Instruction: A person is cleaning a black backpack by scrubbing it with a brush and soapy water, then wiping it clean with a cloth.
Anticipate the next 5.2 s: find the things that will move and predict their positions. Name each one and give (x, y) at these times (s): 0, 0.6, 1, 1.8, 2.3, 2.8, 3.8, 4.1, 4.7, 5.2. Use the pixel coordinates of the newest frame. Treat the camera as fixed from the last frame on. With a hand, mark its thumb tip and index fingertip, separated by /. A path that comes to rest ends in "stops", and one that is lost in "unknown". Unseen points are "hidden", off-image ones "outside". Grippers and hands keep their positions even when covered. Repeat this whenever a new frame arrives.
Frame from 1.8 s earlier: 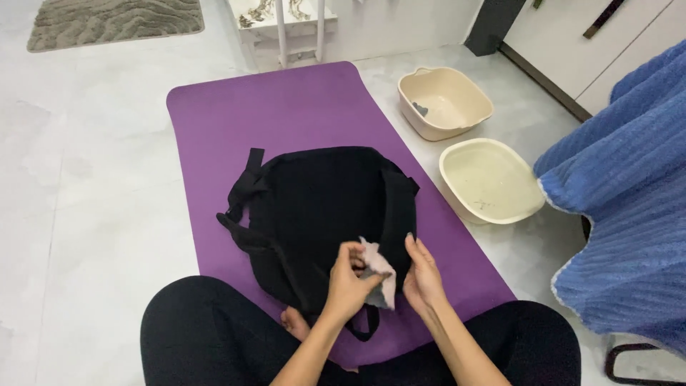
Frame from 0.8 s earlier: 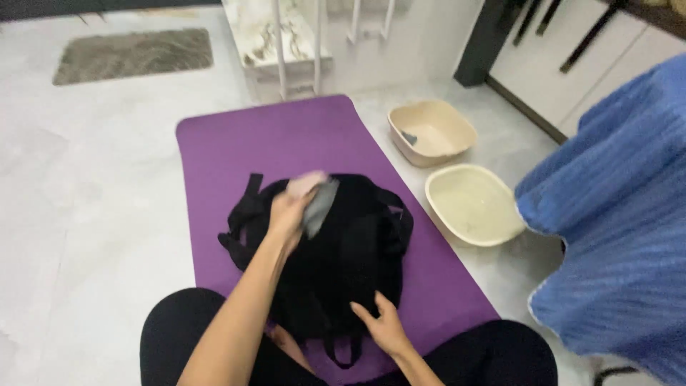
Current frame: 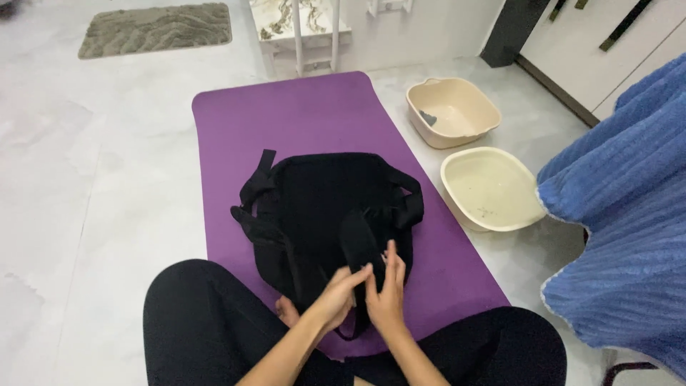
pink and gray cloth: (338, 232) (350, 198) (359, 194) (418, 225) (367, 240) (372, 246) (382, 193) (394, 213) (376, 256) (414, 254)
black backpack: (332, 228) (338, 231) (338, 239) (341, 235) (343, 236) (338, 235) (338, 240) (342, 241) (335, 239) (332, 236)
left hand: (364, 267)/(377, 274) (373, 209)/(370, 198) (383, 209)/(373, 195) (425, 230)/(423, 212) (364, 233)/(373, 234) (381, 253)/(386, 256) (383, 181)/(385, 203) (392, 199)/(381, 217) (368, 236)/(401, 261) (357, 236)/(361, 233)
right hand: (365, 274)/(393, 243) (354, 286)/(368, 271) (382, 283)/(369, 274) (427, 251)/(379, 231) (426, 246)/(402, 236) (408, 270)/(385, 260) (368, 302)/(370, 267) (372, 285)/(363, 261) (404, 252)/(389, 243) (418, 262)/(416, 241)

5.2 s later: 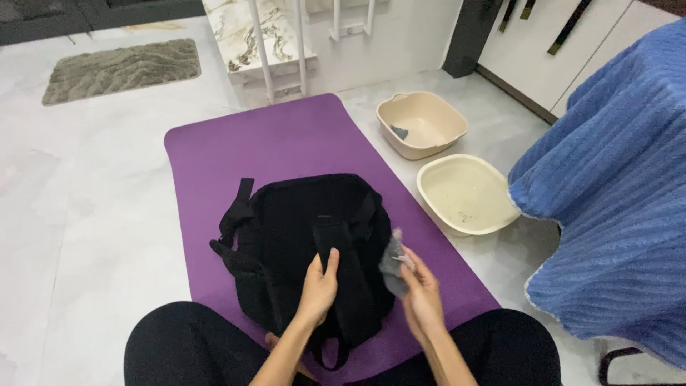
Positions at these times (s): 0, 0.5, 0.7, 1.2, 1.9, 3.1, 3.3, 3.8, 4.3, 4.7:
pink and gray cloth: (394, 264) (367, 286) (386, 276) (381, 227) (373, 251) (353, 255) (351, 253) (344, 248) (450, 276) (428, 258)
black backpack: (312, 255) (307, 251) (303, 253) (303, 254) (293, 252) (283, 254) (285, 255) (298, 250) (319, 251) (328, 256)
left hand: (336, 253)/(341, 249) (346, 256)/(338, 244) (373, 310)/(353, 248) (379, 354)/(398, 279) (354, 261)/(349, 235) (373, 299)/(382, 273) (352, 260)/(370, 264) (304, 248)/(314, 243) (442, 300)/(458, 279) (426, 273)/(434, 264)
right hand: (399, 271)/(396, 250) (366, 295)/(359, 284) (384, 285)/(378, 270) (383, 233)/(374, 229) (376, 250)/(369, 258) (347, 266)/(352, 232) (352, 292)/(368, 228) (415, 294)/(400, 275) (459, 297)/(443, 297) (465, 285)/(436, 290)

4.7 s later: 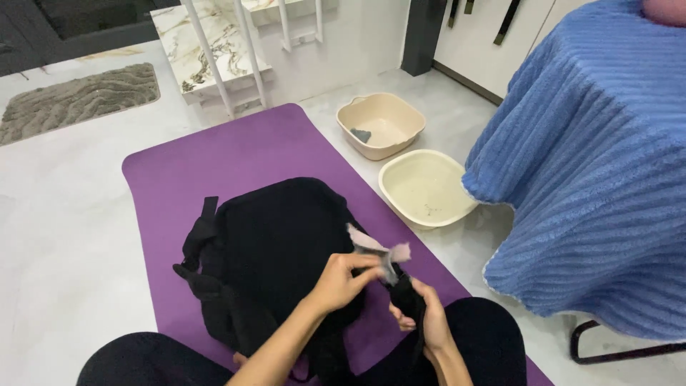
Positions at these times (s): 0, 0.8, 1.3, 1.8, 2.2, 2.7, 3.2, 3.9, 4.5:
pink and gray cloth: (379, 254) (394, 280) (331, 219) (309, 189) (337, 230) (354, 264) (345, 278) (329, 254) (281, 210)
black backpack: (284, 265) (279, 260) (274, 250) (280, 255) stops
left hand: (379, 269)/(386, 260) (403, 267)/(384, 258) (338, 191)/(326, 204) (287, 166)/(306, 187) (323, 230)/(330, 220) (336, 260)/(347, 269) (351, 292)/(346, 272) (322, 253)/(328, 247) (263, 204)/(269, 204)
right hand: (419, 276)/(393, 285) (404, 272)/(392, 284) (393, 295)/(392, 289) (403, 278)/(373, 275) (356, 299)/(348, 276) (352, 298)/(367, 277) (366, 306)/(355, 255) (366, 310)/(380, 289) (380, 291)/(398, 286)

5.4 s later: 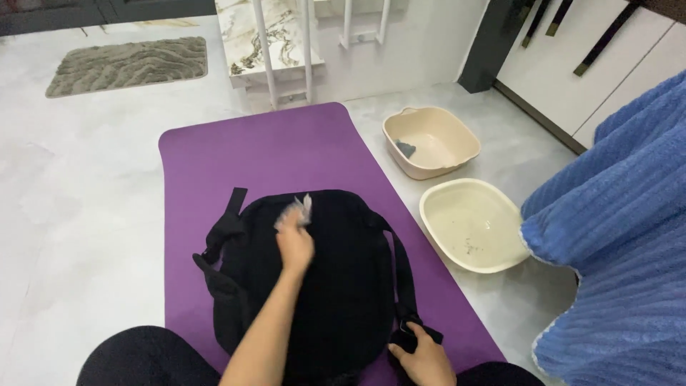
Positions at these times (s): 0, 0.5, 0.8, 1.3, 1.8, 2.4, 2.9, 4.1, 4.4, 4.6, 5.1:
pink and gray cloth: (297, 212) (347, 250) (352, 297) (158, 245) (204, 241) (323, 360) (320, 354) (311, 318) (331, 333) (334, 329) (332, 305)
black backpack: (305, 281) (308, 282) (306, 282) (291, 279) (292, 284) (318, 284) (318, 284) (318, 284) (319, 281) (317, 281) (314, 287)
left hand: (311, 234)/(317, 223) (345, 262)/(354, 252) (334, 291)/(342, 292) (127, 240)/(135, 236) (188, 242)/(207, 237) (332, 352)/(323, 352) (330, 330)/(328, 322) (304, 313)/(322, 317) (337, 347)/(333, 340) (341, 336)/(340, 330) (348, 291)/(346, 284)
right hand: (394, 349)/(412, 327) (392, 354)/(405, 329) (391, 356)/(425, 305) (329, 233)/(339, 208) (308, 286)/(309, 282) (353, 299)/(342, 288) (354, 308)/(347, 305) (360, 302)/(352, 301) (359, 300)/(359, 297) (352, 305)/(355, 294) (333, 319)/(329, 308)

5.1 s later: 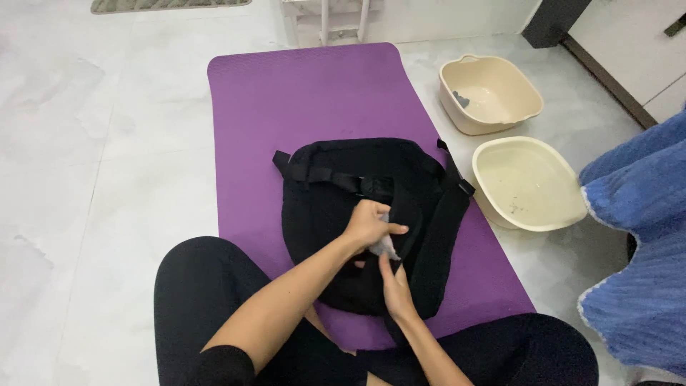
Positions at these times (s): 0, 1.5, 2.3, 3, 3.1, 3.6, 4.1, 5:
pink and gray cloth: (384, 242) (367, 203) (379, 204) (403, 244) (422, 242) (409, 248) (370, 259) (386, 246)
black backpack: (368, 224) (369, 220) (369, 223) (362, 221) (362, 221) (362, 222) (352, 222) (355, 221)
left hand: (401, 231)/(399, 225) (357, 179)/(371, 202) (383, 183)/(365, 198) (377, 247)/(386, 233) (356, 222)/(352, 213) (373, 228)/(377, 235) (358, 224)/(370, 238) (363, 241)/(371, 220)
right hand: (384, 255)/(376, 246) (385, 252)/(383, 238) (377, 251)/(377, 239) (417, 237)/(417, 218) (439, 231)/(440, 215) (431, 240)/(413, 223) (359, 264)/(362, 263) (371, 243)/(374, 235)

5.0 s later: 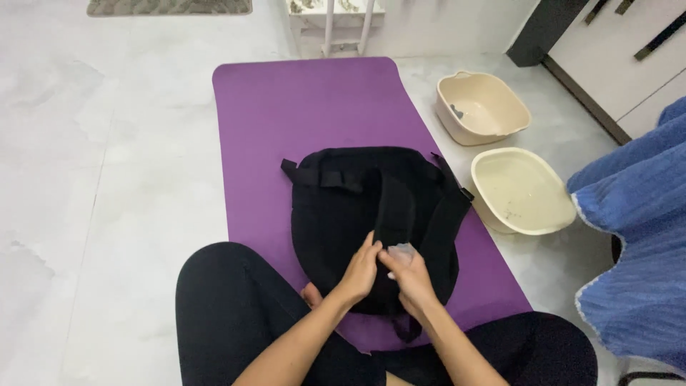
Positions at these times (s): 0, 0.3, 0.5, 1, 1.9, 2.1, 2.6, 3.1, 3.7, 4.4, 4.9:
pink and gray cloth: (400, 255) (423, 202) (436, 186) (424, 258) (418, 209) (439, 236) (402, 250) (366, 238) (374, 188) (393, 232) (419, 208)
black backpack: (375, 231) (372, 230) (374, 233) (371, 235) (371, 236) (369, 235) (364, 237) (362, 233) (359, 229) (365, 229) (371, 233)
left hand: (381, 250)/(386, 230) (405, 276)/(384, 233) (410, 282)/(398, 247) (388, 242)/(403, 225) (392, 243)/(441, 256) (387, 236)/(438, 251) (345, 220)/(379, 240) (349, 206)/(379, 207) (347, 207)/(373, 200) (373, 211)/(384, 225) (373, 219)/(380, 232)
right hand: (386, 251)/(387, 244) (403, 208)/(404, 206) (418, 184)/(419, 187) (416, 257)/(414, 221) (429, 190)/(424, 182) (441, 221)/(431, 233) (391, 241)/(384, 222) (361, 241)/(357, 206) (377, 209)/(376, 184) (392, 228)/(388, 233) (440, 167)/(435, 185)

